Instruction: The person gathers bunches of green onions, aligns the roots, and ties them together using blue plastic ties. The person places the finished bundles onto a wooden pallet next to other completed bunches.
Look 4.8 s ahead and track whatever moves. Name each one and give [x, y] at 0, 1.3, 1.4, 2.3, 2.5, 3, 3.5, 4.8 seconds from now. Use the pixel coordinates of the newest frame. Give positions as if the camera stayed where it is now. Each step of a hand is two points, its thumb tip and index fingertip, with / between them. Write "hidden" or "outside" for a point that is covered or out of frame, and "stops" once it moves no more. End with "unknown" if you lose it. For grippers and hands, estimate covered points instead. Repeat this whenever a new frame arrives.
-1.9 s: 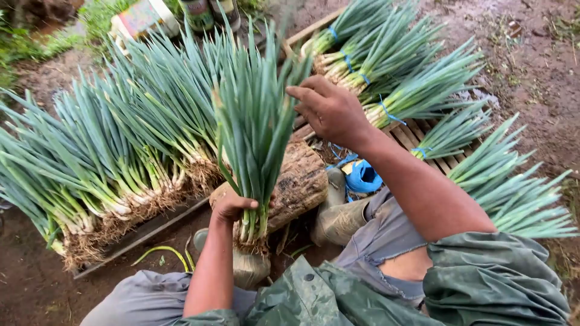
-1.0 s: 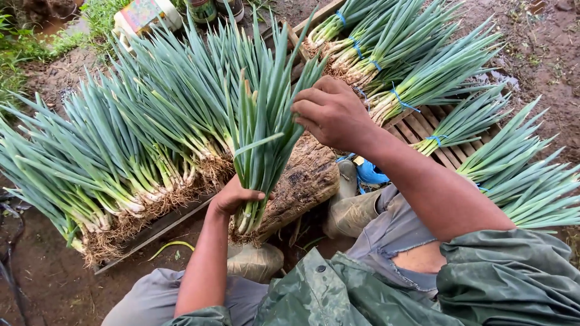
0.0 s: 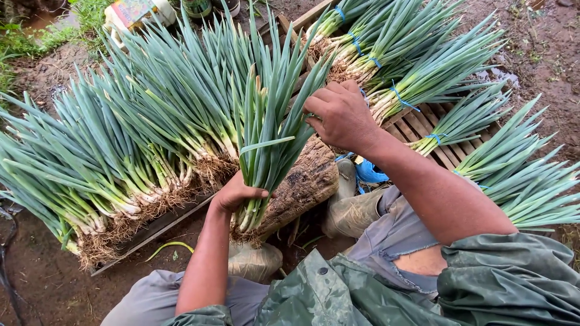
left hand: [279, 197]/[277, 167] [281, 200]/[278, 174] [282, 200]/[279, 173] [276, 205]/[274, 171] [275, 203]/[274, 169] [276, 204]/[273, 175] [264, 197]/[264, 172] [271, 196]/[258, 150]
right hand: [307, 120]/[310, 111] [312, 113]/[314, 111] [313, 113]/[313, 111] [311, 121]/[309, 119] [306, 119]/[306, 119] [308, 118]/[312, 115] [352, 67]/[346, 71] [316, 109]/[319, 110]

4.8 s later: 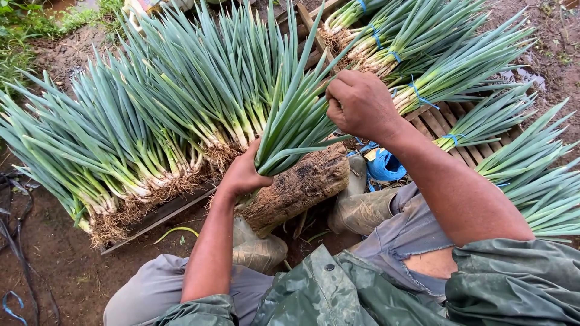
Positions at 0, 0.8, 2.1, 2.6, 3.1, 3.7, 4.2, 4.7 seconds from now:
left hand: [280, 185]/[270, 138] [273, 185]/[265, 138] [262, 180]/[259, 135] [264, 177]/[260, 134] [252, 177]/[251, 132] [259, 176]/[253, 133] [260, 173]/[254, 124] [257, 181]/[255, 131]
right hand: [332, 98]/[335, 100] [334, 99]/[336, 96] [333, 105]/[333, 100] [331, 113]/[333, 111] [333, 93]/[328, 82] [334, 98]/[332, 99] [344, 86]/[342, 92] [393, 52]/[386, 53]

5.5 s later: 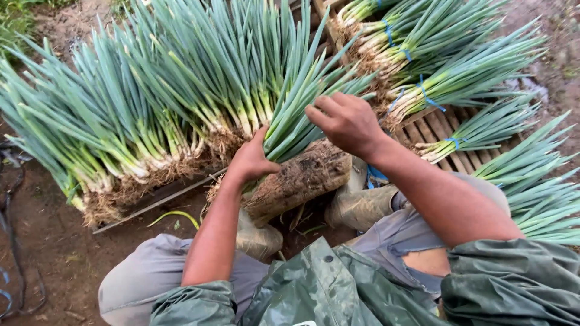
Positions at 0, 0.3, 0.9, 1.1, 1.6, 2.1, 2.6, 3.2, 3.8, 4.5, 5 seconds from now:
bunch of green onions: [292, 122] [293, 119] [254, 106] [248, 106] [241, 106] [242, 121] [253, 116] [269, 123] [278, 125] [288, 128] [289, 126]
blue plastic tie strip: hidden hidden hidden hidden [311, 104] [301, 140] [303, 149] [304, 159] hidden hidden hidden
left hand: [285, 174]/[273, 128] [282, 176]/[270, 129] [271, 147]/[262, 143] [264, 142]/[258, 136] [263, 142]/[267, 135] [272, 148]/[267, 141] [282, 141]/[274, 137] [297, 151]/[268, 151] [289, 138]/[277, 152] [297, 160]/[277, 153] [302, 162]/[286, 163]
right hand: [315, 111]/[307, 108] [335, 89]/[331, 73] [363, 138]/[365, 124] [359, 134]/[367, 125] [330, 114]/[319, 107] [292, 142]/[290, 141] [294, 147]/[294, 145] [297, 164]/[299, 161] [294, 157]/[303, 155] [307, 157]/[312, 158] [310, 157]/[314, 157]

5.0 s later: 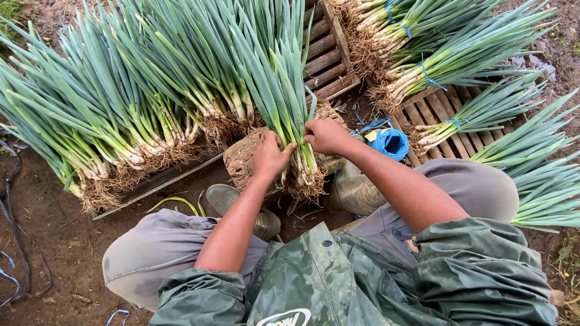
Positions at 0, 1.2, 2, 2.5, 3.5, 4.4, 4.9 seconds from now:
blue plastic tie strip: hidden [293, 149] [293, 146] [293, 144] [289, 143] [292, 136] [285, 129]
left hand: [297, 146]/[282, 147] [294, 150]/[288, 142] [300, 152]/[295, 140] [297, 154]/[297, 134] [291, 139]/[300, 143] [291, 136]/[294, 144] [291, 140]/[292, 148]
right hand: [305, 141]/[310, 141] [302, 149]/[306, 143] [301, 147]/[296, 140] [300, 144]/[294, 132] [307, 147]/[304, 140] [294, 156]/[295, 151] [293, 151]/[290, 151]

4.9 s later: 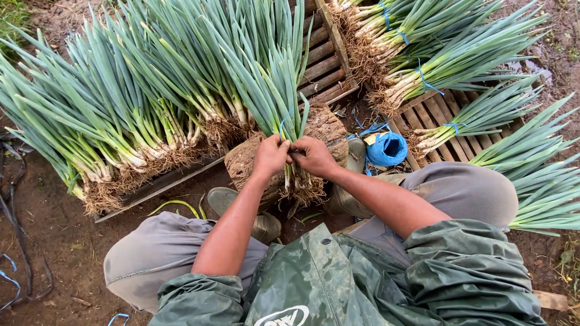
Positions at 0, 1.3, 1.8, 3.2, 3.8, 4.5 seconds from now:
blue plastic tie strip: [284, 132] [297, 135] [291, 138] [295, 145] stops
left hand: [290, 143]/[291, 151] [293, 148]/[291, 149] [296, 148]/[292, 149] [289, 147]/[284, 151] [284, 149]/[283, 153] [294, 154]/[294, 159]
right hand: [292, 155]/[289, 154] [296, 145]/[295, 143] [297, 156]/[299, 148] [309, 149]/[309, 142] [305, 152]/[308, 149] [303, 147]/[303, 146]

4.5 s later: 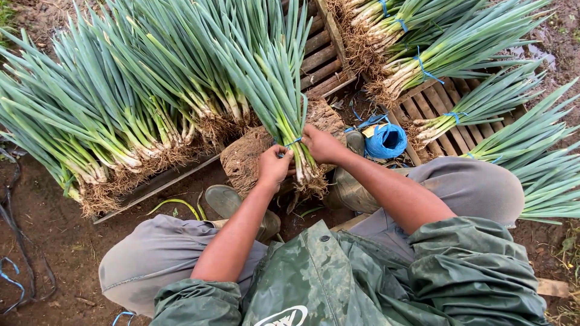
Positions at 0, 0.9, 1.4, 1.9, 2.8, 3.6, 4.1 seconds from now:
left hand: [291, 149]/[291, 154] [289, 153]/[289, 157] [279, 153]/[282, 158] [277, 153]/[277, 157] [287, 146]/[283, 145] [291, 138]/[289, 141] [291, 137]/[290, 141]

